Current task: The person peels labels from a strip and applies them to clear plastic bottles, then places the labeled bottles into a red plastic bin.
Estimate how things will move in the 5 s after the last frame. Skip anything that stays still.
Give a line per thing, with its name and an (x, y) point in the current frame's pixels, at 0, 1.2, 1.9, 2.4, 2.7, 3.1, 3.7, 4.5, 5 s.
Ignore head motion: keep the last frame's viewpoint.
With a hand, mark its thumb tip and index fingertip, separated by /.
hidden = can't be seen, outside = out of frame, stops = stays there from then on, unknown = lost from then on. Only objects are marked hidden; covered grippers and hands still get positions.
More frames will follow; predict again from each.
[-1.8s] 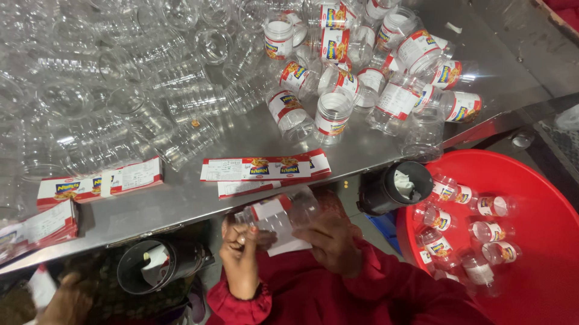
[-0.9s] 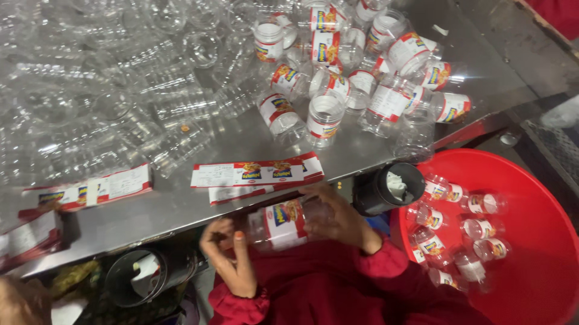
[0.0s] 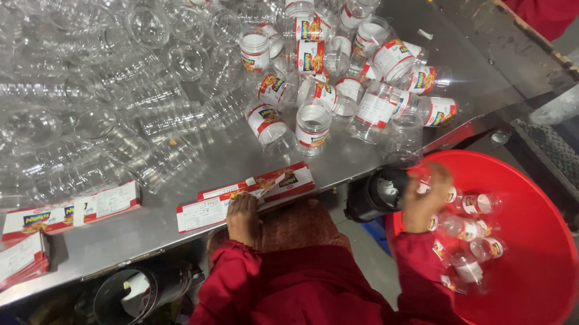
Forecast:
red and white printed label: (237, 202) (277, 251) (286, 248) (207, 251) (269, 245) (260, 239) (274, 241) (259, 241) (274, 255)
left hand: (253, 206)/(253, 199) (283, 257)/(283, 249) (275, 257)/(270, 248) (194, 261)/(162, 242) (270, 269)/(256, 229) (275, 266)/(253, 232) (278, 267)/(264, 233) (234, 254)/(241, 226) (235, 229)/(245, 206)
right hand: (413, 176)/(429, 165) (285, 250)/(282, 240) (330, 205)/(321, 213) (282, 259)/(277, 248) (280, 269)/(283, 251) (283, 267)/(277, 255) (294, 244)/(294, 251) (388, 183)/(382, 174) (283, 239)/(284, 242)

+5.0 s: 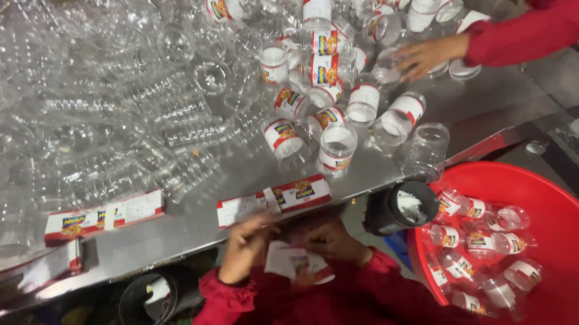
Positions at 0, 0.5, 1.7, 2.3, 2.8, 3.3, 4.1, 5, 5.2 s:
red and white printed label: (297, 263) (327, 236) (305, 279) (297, 273) (275, 238) (283, 243) (283, 244) (333, 200) (330, 184)
clear plastic bottle: (190, 172) (191, 166) (297, 282) (295, 276) (265, 220) (283, 240) (284, 242) (344, 203) (339, 187)
left hand: (260, 235)/(270, 213) (214, 180)/(178, 158) (292, 285)/(284, 246) (281, 272)/(274, 252) (235, 241)/(243, 243) (264, 253)/(268, 262) (276, 259)/(269, 266) (258, 249)/(240, 232) (258, 247)/(239, 231)
right hand: (306, 247)/(306, 250) (331, 215)/(329, 220) (312, 260)/(314, 258) (311, 256)/(307, 246) (299, 259)/(298, 236) (299, 256)/(298, 243) (298, 245)/(309, 216) (350, 227)/(349, 210) (348, 214)/(344, 199)

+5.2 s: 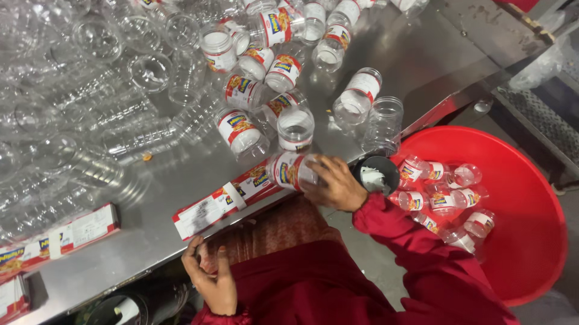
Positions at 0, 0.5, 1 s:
red and white printed label: (288, 171) (449, 156) hidden
clear plastic bottle: (297, 172) (449, 159) (458, 217)
left hand: (223, 250)/(198, 239) (237, 219)/(214, 201) (233, 212)/(224, 199)
right hand: (310, 198)/(303, 183) (453, 182)/(469, 180) (401, 156)/(432, 144)

